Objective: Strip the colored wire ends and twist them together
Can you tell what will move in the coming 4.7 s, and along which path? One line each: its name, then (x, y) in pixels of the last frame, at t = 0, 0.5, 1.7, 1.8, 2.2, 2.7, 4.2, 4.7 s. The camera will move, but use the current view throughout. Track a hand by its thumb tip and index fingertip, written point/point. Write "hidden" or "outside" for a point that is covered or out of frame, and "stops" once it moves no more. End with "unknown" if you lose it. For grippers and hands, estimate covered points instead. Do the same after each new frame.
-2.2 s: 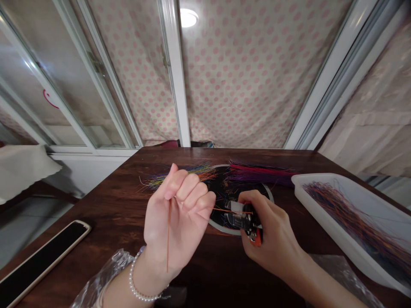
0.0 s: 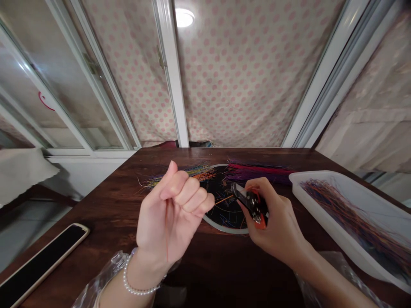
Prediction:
black and orange wire stripper: (252, 204) (248, 198) (248, 208) (251, 209) (255, 210) stops
thin orange wire: (216, 203) (208, 198) (211, 203) (213, 205) (215, 207) (215, 209) (215, 213) (215, 213)
left hand: (176, 168)/(163, 199) (194, 158)/(179, 197) (183, 165)/(170, 189) (186, 166)/(172, 190) (187, 167)/(175, 190) (187, 168)/(173, 193) stops
right hand: (249, 208)/(245, 196) (245, 203)/(242, 191) (248, 213)/(238, 202) (251, 212)/(241, 202) (257, 210)/(247, 202) (260, 213)/(248, 202) (262, 215)/(249, 202) (262, 216)/(249, 202)

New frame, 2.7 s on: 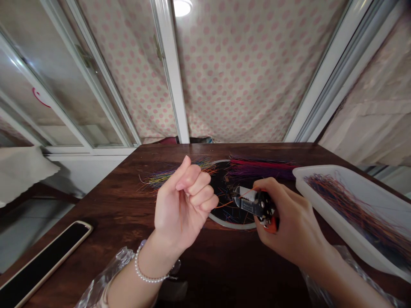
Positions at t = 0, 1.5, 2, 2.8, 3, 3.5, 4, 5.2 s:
black and orange wire stripper: (261, 205) (261, 208) (261, 208) (262, 211) (262, 210) (271, 192) (262, 189) (226, 224)
thin orange wire: (220, 206) (220, 210) (220, 210) (220, 210) (218, 197) (251, 197) (255, 181) (219, 184)
left hand: (189, 164)/(176, 191) (187, 164)/(174, 193) (187, 164)/(176, 193) (188, 163)/(176, 192) (196, 156)/(216, 189) (240, 207)/(230, 232) (273, 232)/(275, 255) (184, 157)/(172, 201)
right hand: (266, 209)/(254, 198) (268, 211)/(255, 198) (269, 212)/(255, 198) (270, 213)/(256, 201) (272, 215)/(255, 198) (267, 194)/(262, 188) (258, 201)/(256, 195) (236, 232)/(225, 218)

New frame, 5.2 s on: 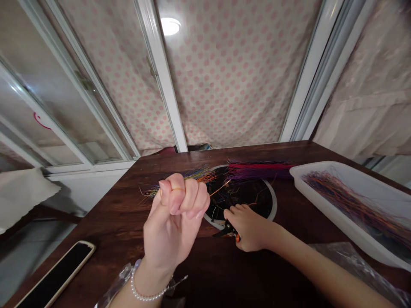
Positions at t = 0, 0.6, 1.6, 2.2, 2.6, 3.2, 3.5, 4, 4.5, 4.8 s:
black and orange wire stripper: (231, 231) (227, 228) (255, 259) stops
thin orange wire: (213, 193) (220, 176) (273, 193) (284, 207) (290, 207) (288, 211) (290, 210) (295, 211) (297, 210) (297, 214)
left hand: (179, 172)/(171, 213) (180, 157)/(175, 212) (259, 187)/(260, 211) (281, 205)/(266, 217) (280, 204)/(260, 213) (290, 210)/(262, 220) (290, 210)/(266, 218) (290, 211)/(268, 219) (280, 203)/(262, 210) (293, 209)/(270, 217)
right hand: (241, 238)/(228, 224) (233, 243)/(224, 223) (307, 184)/(297, 178) (325, 197)/(312, 190) (340, 206)/(333, 204) (323, 202)/(312, 196) (315, 204)/(313, 202) (356, 195)/(336, 204) (362, 199)/(346, 201) (321, 217)/(316, 205)

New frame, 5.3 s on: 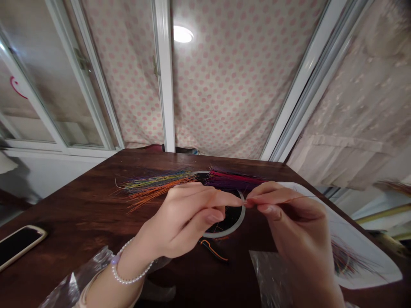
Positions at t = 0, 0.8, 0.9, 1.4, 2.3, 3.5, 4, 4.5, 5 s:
thin orange wire: (245, 204) (240, 192) (236, 190) (231, 189) (235, 200) (229, 196) (235, 200) (242, 204) (250, 212)
left hand: (227, 211)/(248, 208) (226, 207)/(230, 198) (226, 206)/(228, 192) (224, 188)/(227, 192) (225, 193)/(230, 204) (221, 191)/(229, 197) (220, 194)/(230, 199) (237, 206)/(245, 211) (247, 215)/(249, 218)
right hand: (255, 202)/(257, 206) (261, 190)/(261, 195) (256, 187)/(254, 191) (247, 188)/(244, 191) (253, 191)/(251, 194) (246, 210)/(232, 204) (259, 208)/(245, 202) (253, 209)/(244, 204) (258, 218)/(258, 223)

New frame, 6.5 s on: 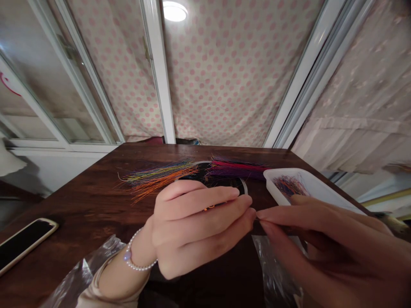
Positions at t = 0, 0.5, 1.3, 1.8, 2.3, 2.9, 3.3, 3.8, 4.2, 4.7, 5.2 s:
thin orange wire: (256, 216) (256, 215) (251, 182) (241, 179) (238, 178) (249, 178) (250, 180) (251, 179) (257, 177) (250, 182) (258, 183)
thin orange wire: hidden hidden hidden hidden (192, 162) (210, 177) (234, 169) (240, 180) (238, 180) (236, 180) (246, 183)
right hand: (267, 212)/(258, 227) (268, 219)/(256, 235) (263, 190)/(255, 192) (257, 186)/(241, 182) (254, 187)/(237, 182) (254, 180)/(253, 184) (254, 180)/(255, 174) (256, 182)/(259, 181) (254, 181)/(257, 181) (247, 185)/(252, 184) (258, 186)/(266, 183)

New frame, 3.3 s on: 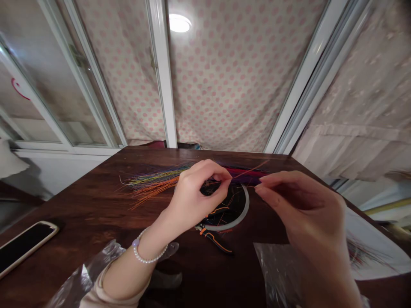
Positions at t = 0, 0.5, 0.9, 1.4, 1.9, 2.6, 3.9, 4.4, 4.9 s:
thin orange wire: (252, 187) (254, 186) (259, 184) (253, 189) (261, 190) (260, 191) (252, 205) (264, 197) (264, 196)
thin orange wire: (236, 175) (242, 186) (241, 186) (239, 186) (248, 190) (162, 204) (188, 241) (171, 212) (164, 209)
left hand: (225, 179)/(230, 184) (233, 187)/(239, 194) (237, 190)/(249, 184) (239, 193)/(233, 212) (233, 198)/(234, 217) (239, 207)/(249, 196) (241, 205)/(242, 213) (235, 188)/(242, 184) (232, 198)/(239, 188)
right hand: (256, 186)/(257, 181) (258, 189)/(262, 188) (256, 188)/(260, 188) (250, 192)/(255, 191) (261, 192)/(268, 191) (257, 192)/(263, 192) (254, 202)/(254, 211) (252, 193)/(254, 196) (252, 191)/(256, 197)

